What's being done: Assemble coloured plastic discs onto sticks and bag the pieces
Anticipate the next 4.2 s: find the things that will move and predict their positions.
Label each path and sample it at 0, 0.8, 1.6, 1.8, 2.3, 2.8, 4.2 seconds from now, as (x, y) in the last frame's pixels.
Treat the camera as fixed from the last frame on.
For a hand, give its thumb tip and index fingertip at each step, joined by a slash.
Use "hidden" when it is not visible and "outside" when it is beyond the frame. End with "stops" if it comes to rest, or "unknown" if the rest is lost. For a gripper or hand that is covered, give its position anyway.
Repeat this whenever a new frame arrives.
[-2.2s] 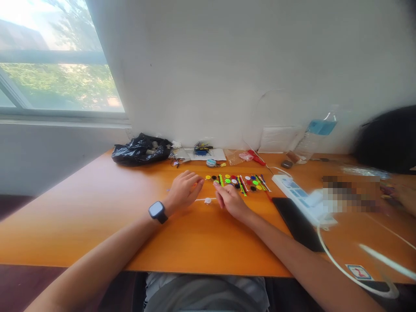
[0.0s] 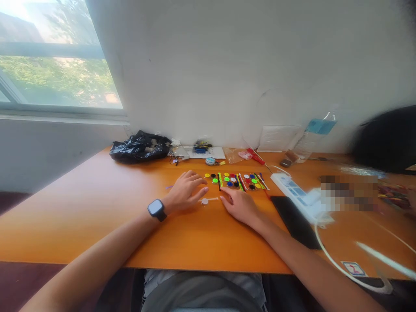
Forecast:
white disc-and-stick spinner: (205, 201) (205, 201) (204, 201) (205, 201) (200, 194) (196, 188) (187, 182)
green plastic stick: (220, 180) (220, 180) (220, 180) (220, 180) (220, 180) (221, 186) (218, 190)
left hand: (208, 189)/(208, 187) (206, 185)/(206, 186) (210, 191)/(209, 190) (211, 204)/(213, 194) (204, 193)/(199, 195) (201, 188)/(206, 182) (218, 208)/(215, 188)
right hand: (222, 197)/(220, 189) (225, 195)/(221, 193) (225, 195)/(221, 193) (223, 196)/(221, 197) (223, 197)/(226, 203) (223, 198)/(220, 192) (223, 187)/(221, 190)

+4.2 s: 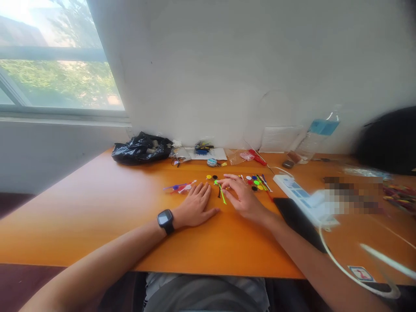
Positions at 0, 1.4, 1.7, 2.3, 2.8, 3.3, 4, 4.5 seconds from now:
green plastic stick: (223, 195) (220, 189) (218, 189) (216, 189) (214, 191) (214, 197) (214, 202) (214, 202)
green plastic disc: (216, 182) (210, 191) (211, 203) stops
left hand: (220, 210)/(217, 190) (214, 204)/(216, 182) (215, 206)/(219, 184) (212, 190)/(212, 192) (214, 195)/(212, 193) (212, 200)/(212, 201) (211, 204)/(209, 207) (211, 204)/(209, 208)
right hand: (225, 189)/(223, 192) (228, 184)/(221, 186) (226, 184)/(221, 184) (217, 189)/(217, 188) (218, 191)/(218, 192) (216, 198)/(217, 201) (217, 203)/(219, 205) (217, 203)/(219, 206)

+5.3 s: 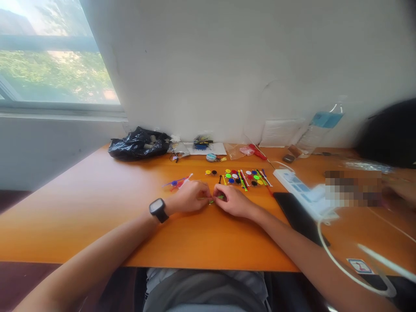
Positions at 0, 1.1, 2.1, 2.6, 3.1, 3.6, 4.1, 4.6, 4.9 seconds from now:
white disc-and-stick spinner: (187, 180) hidden hidden hidden (191, 186) (194, 191) (197, 193) (199, 196) (196, 191)
green plastic stick: (213, 198) (212, 199) (212, 199) (212, 199) (212, 199) (209, 199) (209, 201) (205, 202) (203, 201)
green plastic disc: (211, 201) (211, 199) (211, 199) (211, 199) (211, 199) (211, 199) (211, 200) (203, 198) (201, 199)
blue disc-and-stick spinner: (174, 183) (174, 183) hidden hidden (179, 201) (183, 204) (183, 207) (186, 208) (187, 204)
red disc-and-stick spinner: (180, 182) hidden hidden hidden hidden hidden hidden hidden (190, 195)
left hand: (209, 198)/(207, 201) (209, 183)/(210, 185) (200, 180)/(194, 177) (199, 179)/(195, 184) (196, 169)/(197, 177) (200, 173)/(200, 185) (205, 179)/(204, 189) (204, 176)/(210, 185) (198, 168)/(204, 178)
right hand: (216, 200)/(216, 199) (227, 171)/(231, 184) (226, 183)/(223, 184) (226, 183)/(223, 184) (221, 184)/(220, 188) (217, 189)/(215, 191) (216, 198)/(209, 190) (208, 202)/(203, 200) (209, 202)/(198, 195)

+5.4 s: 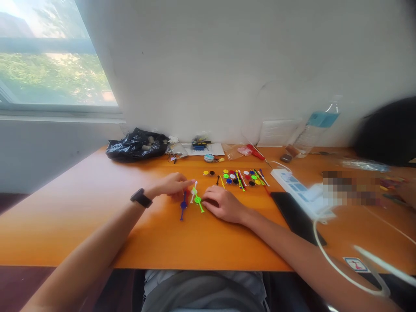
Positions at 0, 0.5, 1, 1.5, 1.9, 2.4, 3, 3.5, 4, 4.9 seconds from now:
white disc-and-stick spinner: (194, 192) (198, 191) (198, 189) (197, 184) (194, 184) stops
green plastic stick: (199, 202) (197, 204) (192, 183) (193, 179) (193, 176) (193, 173) (189, 182) stops
green plastic disc: (198, 199) (195, 199) hidden hidden hidden hidden (189, 182) stops
black plastic stick: (218, 180) (217, 184) (217, 184) (215, 186) (214, 188) (209, 186) (206, 194) (206, 194) (204, 197) (206, 198)
blue disc-and-stick spinner: (183, 205) hidden hidden hidden hidden hidden hidden hidden (176, 193) (177, 179)
red disc-and-stick spinner: (186, 195) hidden hidden hidden (194, 176) (195, 175) (196, 173) (195, 174) (176, 182) (176, 182)
left hand: (199, 185)/(185, 195) (209, 197)/(200, 183) (202, 198)/(210, 187) (191, 187)/(202, 183) (200, 186)/(194, 179) (200, 181)/(200, 182) (199, 181)/(197, 177) (196, 176)/(193, 177) (178, 201)/(166, 200) (177, 178)/(172, 178)
right hand: (205, 203)/(202, 205) (217, 186)/(216, 188) (219, 187)/(218, 187) (215, 190)/(216, 191) (211, 196)/(212, 197) (215, 195)/(215, 198) (220, 194)/(213, 196) (216, 194)/(216, 196) (210, 197)/(208, 199) (212, 197)/(210, 201)

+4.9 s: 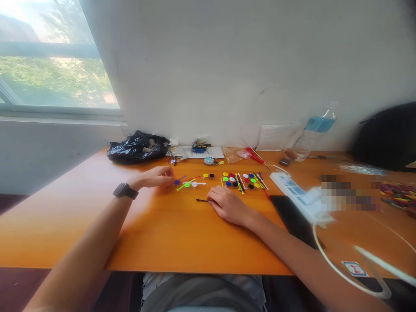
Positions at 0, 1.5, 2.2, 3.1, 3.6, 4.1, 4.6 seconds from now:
white disc-and-stick spinner: (194, 184) (190, 186) (188, 183) (185, 183) stops
green plastic stick: (186, 185) (185, 186) (184, 185) (179, 189) (176, 191) stops
green plastic disc: (187, 185) (187, 186) (185, 184) (180, 187) (177, 189) stops
black plastic stick: (205, 200) (221, 170) (219, 172) (216, 178) (215, 179) (215, 180) (216, 186)
blue disc-and-stick spinner: (177, 182) hidden hidden hidden (170, 191) stops
left hand: (177, 181)/(172, 180) (192, 189)/(191, 181) (191, 186)/(181, 187) (201, 190)/(195, 193) (212, 211)/(201, 215) (212, 210)/(203, 216) (210, 197)/(208, 196)
right hand: (211, 200)/(210, 204) (223, 181)/(216, 179) (223, 182)/(217, 183) (221, 187)/(215, 188) (220, 187)/(214, 189) (221, 189)/(216, 191) (221, 195)/(218, 198)

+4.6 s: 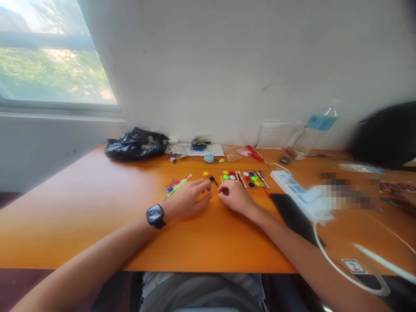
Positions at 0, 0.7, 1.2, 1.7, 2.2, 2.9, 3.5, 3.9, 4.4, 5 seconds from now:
black plastic stick: (216, 184) (207, 197) (211, 195) (212, 190) (212, 192) (212, 198) stops
black plastic disc: (211, 179) (200, 191) (206, 201) (209, 201) stops
left hand: (211, 195)/(209, 195) (195, 193)/(206, 183) (202, 201)/(214, 193) (208, 193)/(211, 194) (210, 194)/(210, 195) (209, 200)/(206, 204) stops
right hand: (222, 193)/(219, 196) (216, 208)/(213, 211) (219, 197)/(219, 202) (218, 192)/(216, 194) (215, 191)/(216, 195) (214, 198)/(215, 202) stops

